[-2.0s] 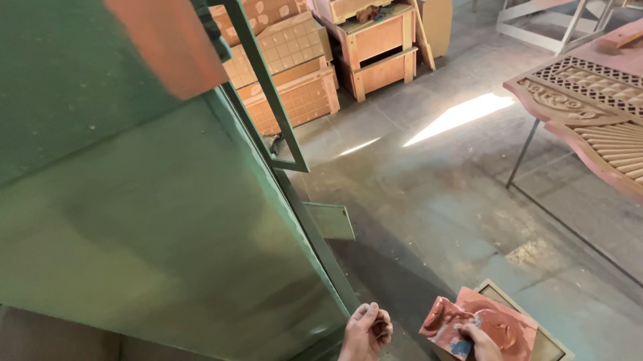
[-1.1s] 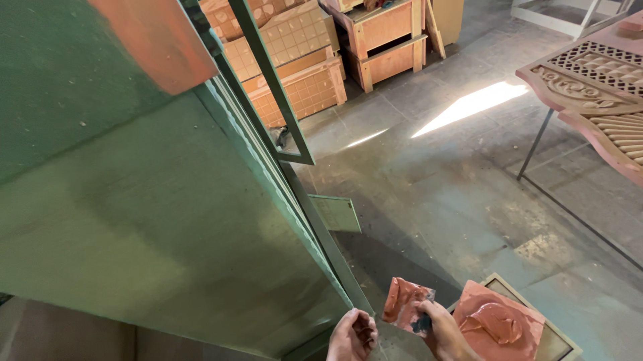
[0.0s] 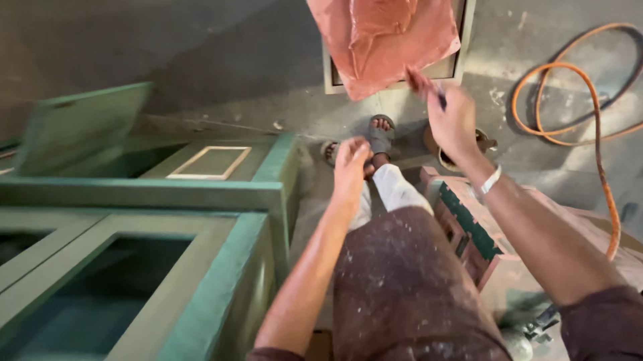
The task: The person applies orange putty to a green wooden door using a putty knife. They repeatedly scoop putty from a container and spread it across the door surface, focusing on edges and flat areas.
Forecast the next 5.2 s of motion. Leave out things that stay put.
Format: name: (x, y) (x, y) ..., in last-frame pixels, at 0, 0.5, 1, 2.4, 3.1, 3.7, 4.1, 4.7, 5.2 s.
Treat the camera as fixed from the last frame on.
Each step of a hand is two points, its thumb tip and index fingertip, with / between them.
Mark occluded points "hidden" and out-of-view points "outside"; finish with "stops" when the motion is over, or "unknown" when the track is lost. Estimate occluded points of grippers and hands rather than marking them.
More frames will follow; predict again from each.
flat putty scraper coated in orange putty: (422, 85) (394, 82) (371, 78) (374, 142) outside hidden hidden hidden hidden
left hand: (365, 146)/(366, 141) (361, 120)/(340, 106) (358, 129)/(342, 120) (290, 301)/(301, 283) outside outside outside outside outside
right hand: (431, 89)/(432, 91) (397, 92)/(393, 82) (375, 89)/(371, 78) (392, 149)/(378, 122) outside unknown

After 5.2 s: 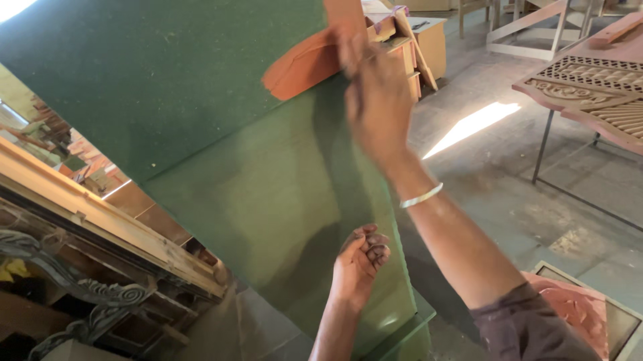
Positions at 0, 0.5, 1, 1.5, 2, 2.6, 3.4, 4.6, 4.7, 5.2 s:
flat putty scraper coated in orange putty: (350, 50) (285, 121) (325, 49) (305, 71) (216, 152) (265, 69) (178, 133) (192, 162) (257, 83) (209, 148)
left hand: (361, 237)/(373, 230) (345, 239)/(358, 229) (326, 249)/(339, 241) (311, 262)/(325, 254) (308, 262)/(321, 258) (290, 250)/(309, 245) (310, 249)/(325, 244) (305, 254)/(320, 250) (302, 258)/(316, 255) (317, 259)/(333, 257)
right hand: (355, 85)/(358, 40) (304, 137)/(286, 117) (339, 94)/(338, 66) (318, 108)/(306, 69) (236, 176)/(210, 135) (281, 110)/(272, 71) (211, 151)/(175, 119) (226, 181)/(193, 149) (274, 122)/(258, 79) (229, 175)/(221, 138)

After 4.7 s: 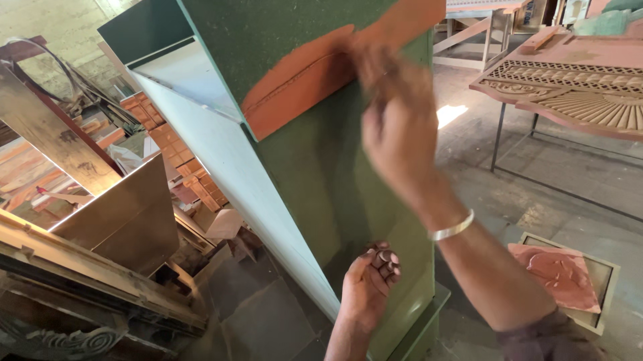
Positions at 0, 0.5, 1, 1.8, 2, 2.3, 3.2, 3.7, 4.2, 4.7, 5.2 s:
flat putty scraper coated in orange putty: (368, 62) (331, 131) (461, 106) (478, 69) (481, 90) (467, 74) (467, 69) (458, 82) (472, 84) (452, 161) (479, 94)
left hand: (371, 252)/(385, 247) (384, 252)/(400, 248) (388, 259)/(402, 253) (496, 236)/(510, 231) (498, 235)/(512, 230) (501, 232)/(514, 227) (494, 234)/(506, 229) (501, 233)/(515, 228) (496, 241)/(508, 236) (467, 250)/(478, 244) (475, 252)/(486, 246)
right hand: (378, 103)/(377, 55) (355, 157)/(345, 118) (467, 129)/(461, 105) (502, 87)/(484, 60) (482, 109)/(469, 89) (485, 100)/(473, 67) (479, 94)/(476, 63) (471, 113)/(467, 74) (494, 105)/(478, 72) (471, 174)/(453, 149) (492, 110)/(481, 76)

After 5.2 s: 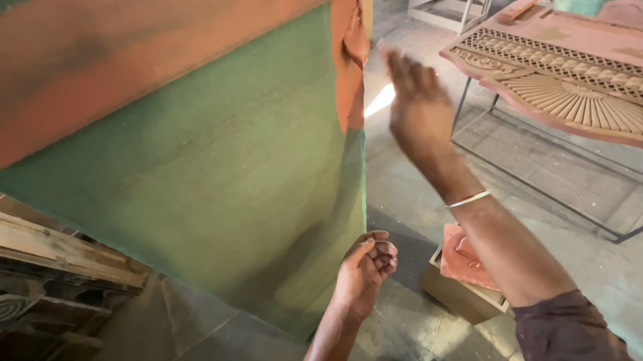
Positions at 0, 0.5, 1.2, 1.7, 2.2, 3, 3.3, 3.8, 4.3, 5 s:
flat putty scraper coated in orange putty: (388, 65) (359, 162) (384, 88) (369, 193) (396, 245) (373, 256) (376, 266) (362, 327) (404, 354) (473, 329)
left hand: (370, 239)/(383, 233) (353, 248)/(365, 243) (365, 247)/(377, 241) (358, 266)/(368, 261) (393, 271)/(393, 265) (372, 289)/(359, 254) (354, 292)/(355, 259) (334, 309)/(366, 295) (373, 328)/(409, 312) (439, 350)/(483, 324)
right hand: (402, 87)/(390, 43) (356, 170)/(352, 145) (399, 124)/(388, 85) (380, 209)/(369, 188) (405, 264)/(399, 257) (369, 299)/(380, 265) (392, 310)/(383, 276) outside/(360, 303) outside/(403, 273) (506, 338)/(446, 282)

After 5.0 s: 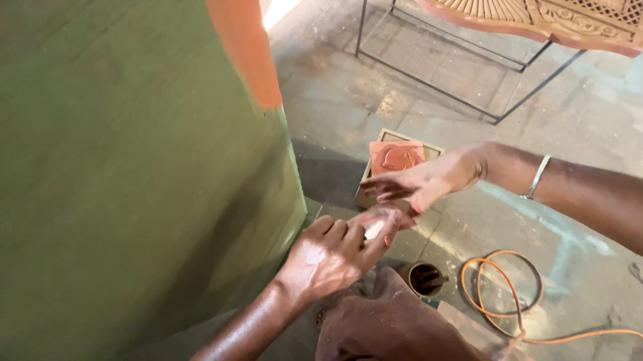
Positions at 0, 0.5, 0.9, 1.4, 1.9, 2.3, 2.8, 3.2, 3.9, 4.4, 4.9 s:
flat putty scraper coated in orange putty: (387, 218) (407, 216) (399, 197) (395, 198) (374, 197) (369, 169) (409, 178) (418, 169) (390, 156) (383, 161) (380, 169)
left hand: (363, 245)/(394, 211) (364, 210)/(387, 185) (358, 195)/(377, 169) (358, 195)/(376, 172) (343, 196)/(358, 177) (355, 178)/(358, 165) (382, 183)/(392, 192) (379, 173)/(380, 184) (375, 193)/(376, 179) (374, 192)/(374, 178) (359, 207)/(359, 204)
right hand: (413, 216)/(362, 186) (401, 173)/(397, 101) (422, 142)/(421, 114) (417, 167)/(398, 161) (410, 172)/(396, 164) (396, 173)/(381, 165) (411, 186)/(405, 185) (418, 169)/(420, 172) (390, 161)/(390, 155) (385, 167)/(385, 157) (384, 170)/(383, 169)

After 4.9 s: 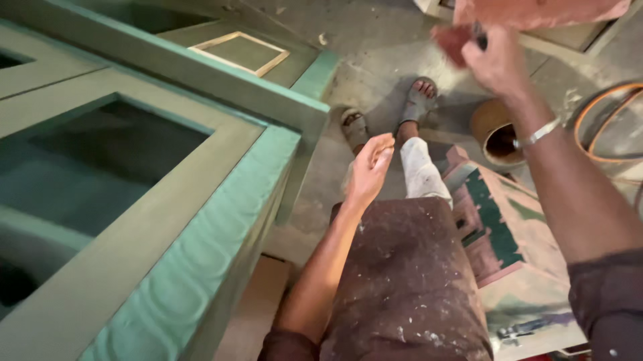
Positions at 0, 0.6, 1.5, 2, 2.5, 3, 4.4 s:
flat putty scraper coated in orange putty: (457, 43) (323, 169) (337, 167) (327, 180) (317, 164) (324, 151) (306, 228)
left hand: (390, 149)/(391, 135) (350, 194)/(352, 183) (356, 193)/(362, 181) (348, 190)/(352, 179) (346, 179)/(359, 168) (343, 184)/(353, 176) (351, 193)/(361, 182)
right hand: (469, 49)/(464, 42) (326, 201)/(324, 172) (343, 179)/(331, 160) (333, 189)/(327, 168) (332, 169)/(321, 164) (331, 157)/(316, 133) (316, 249)/(311, 228)

